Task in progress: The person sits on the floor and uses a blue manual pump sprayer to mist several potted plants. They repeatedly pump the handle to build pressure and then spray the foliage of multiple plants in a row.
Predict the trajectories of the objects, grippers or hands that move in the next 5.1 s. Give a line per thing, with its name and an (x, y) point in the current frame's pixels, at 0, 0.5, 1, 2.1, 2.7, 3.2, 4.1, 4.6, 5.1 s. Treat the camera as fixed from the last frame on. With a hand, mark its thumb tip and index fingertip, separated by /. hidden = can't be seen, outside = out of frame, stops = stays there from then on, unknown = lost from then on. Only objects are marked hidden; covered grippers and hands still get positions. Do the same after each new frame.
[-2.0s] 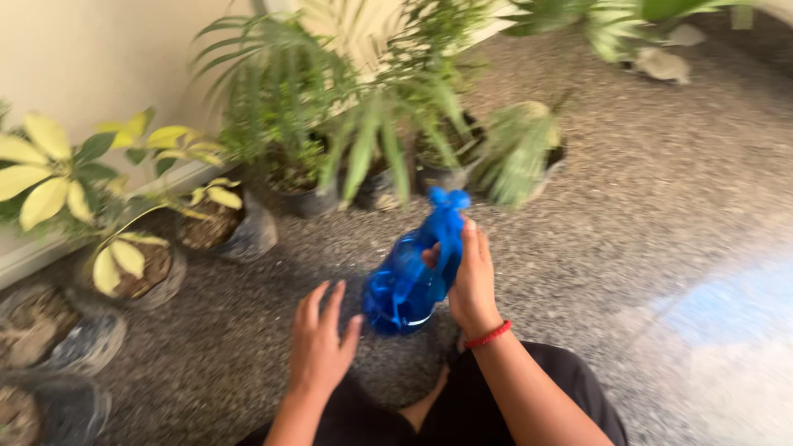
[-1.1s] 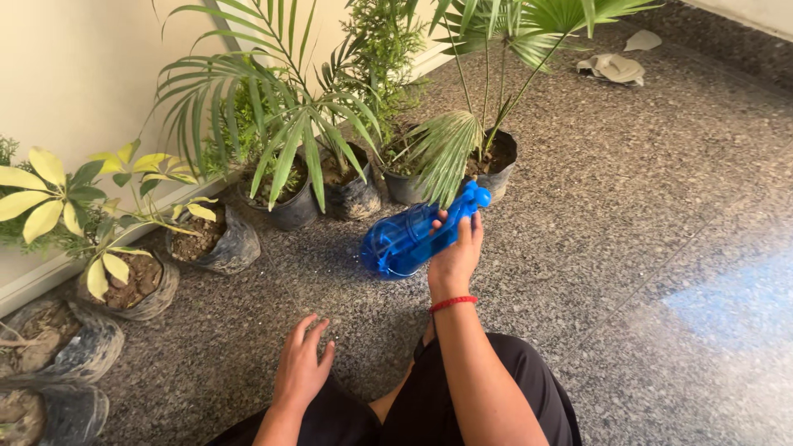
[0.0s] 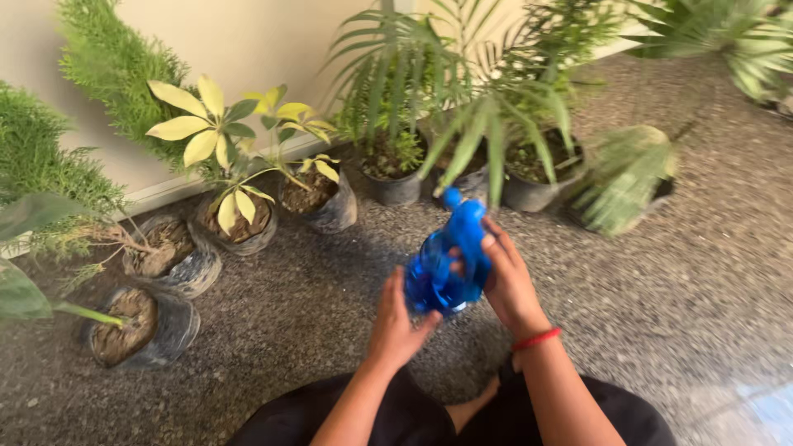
blue pump sprayer: (449, 263) (439, 260) (436, 258) (421, 264) (421, 265) (419, 268) (420, 287) stops
left hand: (439, 315)/(395, 267) (432, 310)/(387, 253) (426, 314)/(383, 262) (422, 324)/(374, 266) (423, 326)/(372, 263) (422, 326)/(373, 265) (418, 328)/(390, 263) (420, 322)/(395, 259) (417, 325)/(387, 258)
right hand: (488, 240)/(481, 219) (496, 237)/(474, 253) (494, 240)/(459, 260) (459, 245)/(430, 240) (462, 245)/(432, 246) (455, 251)/(435, 243) (458, 257)/(463, 238) (474, 253)/(475, 252) (461, 270)/(464, 252)

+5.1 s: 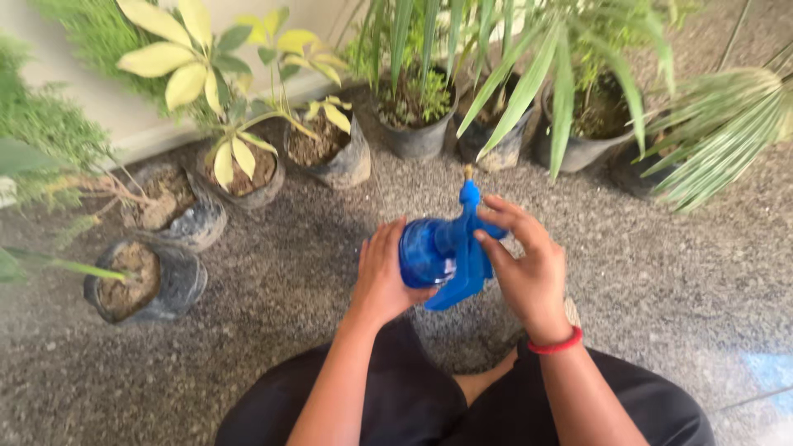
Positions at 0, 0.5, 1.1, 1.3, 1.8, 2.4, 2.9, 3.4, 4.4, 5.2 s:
blue pump sprayer: (444, 249) (439, 249) (441, 251) (444, 256) (436, 254) (436, 251) (439, 257) (437, 259) (431, 260) (431, 264)
left hand: (432, 293)/(399, 219) (433, 290)/(401, 221) (439, 289)/(403, 221) (437, 296)/(407, 223) (432, 294)/(398, 223) (432, 294)/(398, 224) (433, 298)/(403, 229) (431, 301)/(401, 229) (426, 300)/(395, 231) (430, 300)/(394, 234)
right hand: (488, 235)/(493, 213) (470, 237)/(475, 227) (520, 227)/(525, 218) (582, 218)/(598, 204) (590, 207)/(602, 198) (493, 237)/(514, 217) (525, 224)/(548, 204) (518, 238)/(531, 220) (501, 236)/(517, 215) (565, 213)/(586, 199)

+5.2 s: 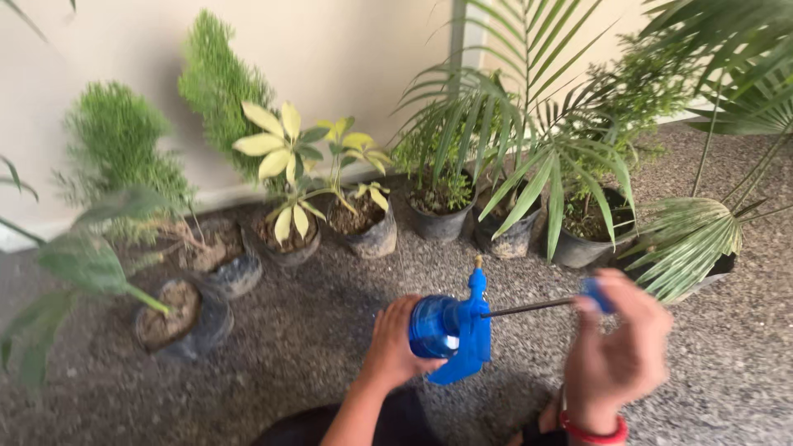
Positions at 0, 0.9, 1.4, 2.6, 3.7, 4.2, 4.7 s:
blue pump sprayer: (449, 325) (449, 319) (450, 304) stops
left hand: (440, 362)/(416, 296) (442, 354)/(412, 292) (448, 344)/(416, 288) stops
right hand: (564, 294)/(579, 285) (488, 304)/(498, 280) (494, 294)/(459, 297) (481, 295)/(467, 282) stops

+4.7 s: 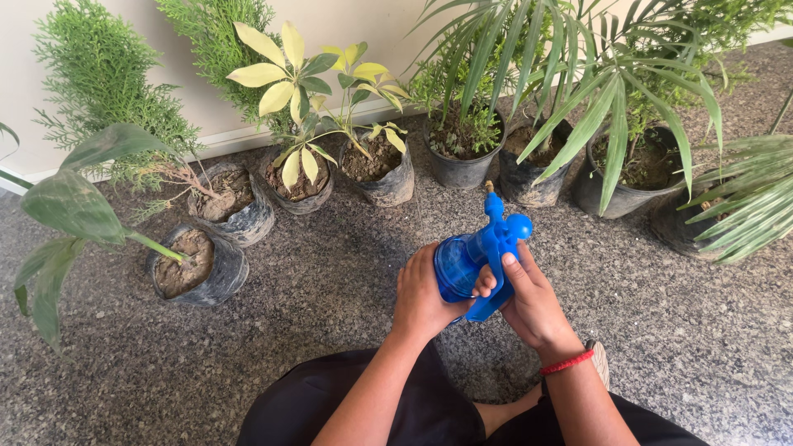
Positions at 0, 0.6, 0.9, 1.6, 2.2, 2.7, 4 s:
blue pump sprayer: (472, 259) (473, 259) (473, 258) (469, 257) (414, 298) (423, 297) (447, 287)
left hand: (474, 303)/(436, 242) (473, 301)/(436, 241) (474, 302)/(436, 241) (470, 301)/(432, 241) (392, 304)/(380, 277) (354, 283)/(344, 267) (304, 276)/(322, 266)
right hand: (508, 254)/(491, 235) (508, 254)/(492, 233) (508, 253)/(493, 233) (503, 254)/(489, 238) (409, 330)/(435, 264) (411, 343)/(413, 278) (429, 330)/(427, 273)

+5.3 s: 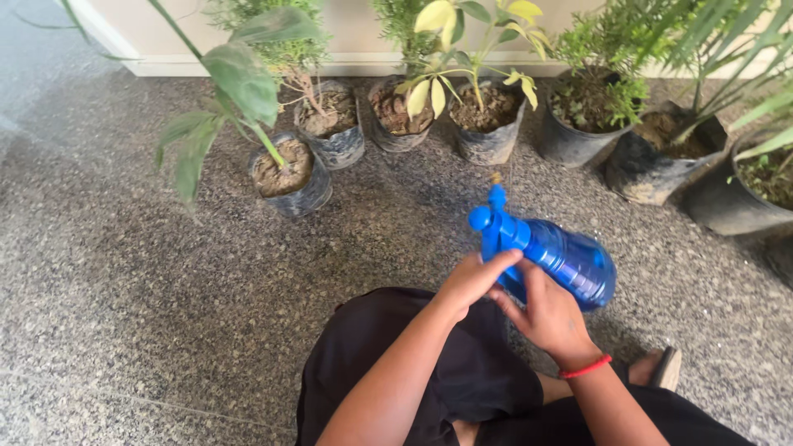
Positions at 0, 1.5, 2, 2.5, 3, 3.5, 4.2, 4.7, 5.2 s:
blue pump sprayer: (545, 250) (497, 225) stops
left hand: (511, 252)/(513, 258) (454, 211)/(491, 225) (451, 208)/(491, 224) (458, 210)/(496, 220) (457, 206)/(501, 215) stops
right hand: (493, 297)/(514, 253) (509, 286)/(537, 242) (504, 295)/(521, 252) stops

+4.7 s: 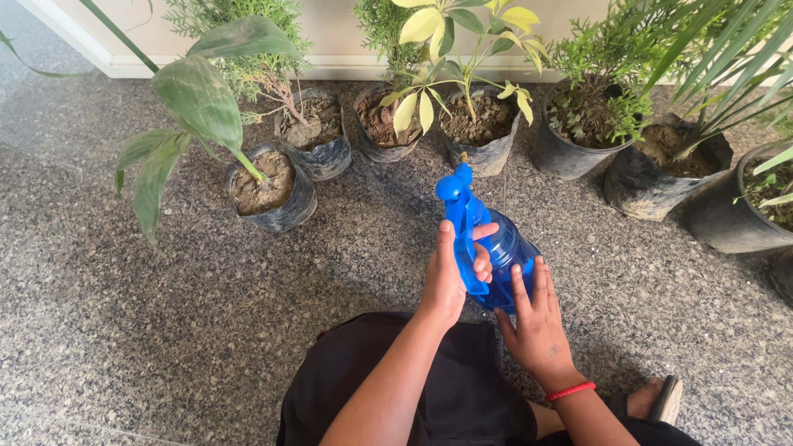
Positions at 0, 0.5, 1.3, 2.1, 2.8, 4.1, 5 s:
blue pump sprayer: (491, 239) (490, 237) (489, 237) (406, 202) (398, 212) (374, 215) (365, 219)
left hand: (447, 223)/(495, 229) (452, 223)/(495, 228) (446, 223)/(492, 228) (440, 185)/(453, 199) (445, 201)/(449, 215) (381, 241)/(357, 183) (391, 245)/(373, 187)
right hand: (498, 311)/(517, 264) (496, 310)/(516, 264) (498, 309)/(516, 261) (386, 238)/(428, 209) (493, 208)/(465, 203) (368, 202)/(380, 181) (365, 135)/(365, 100)

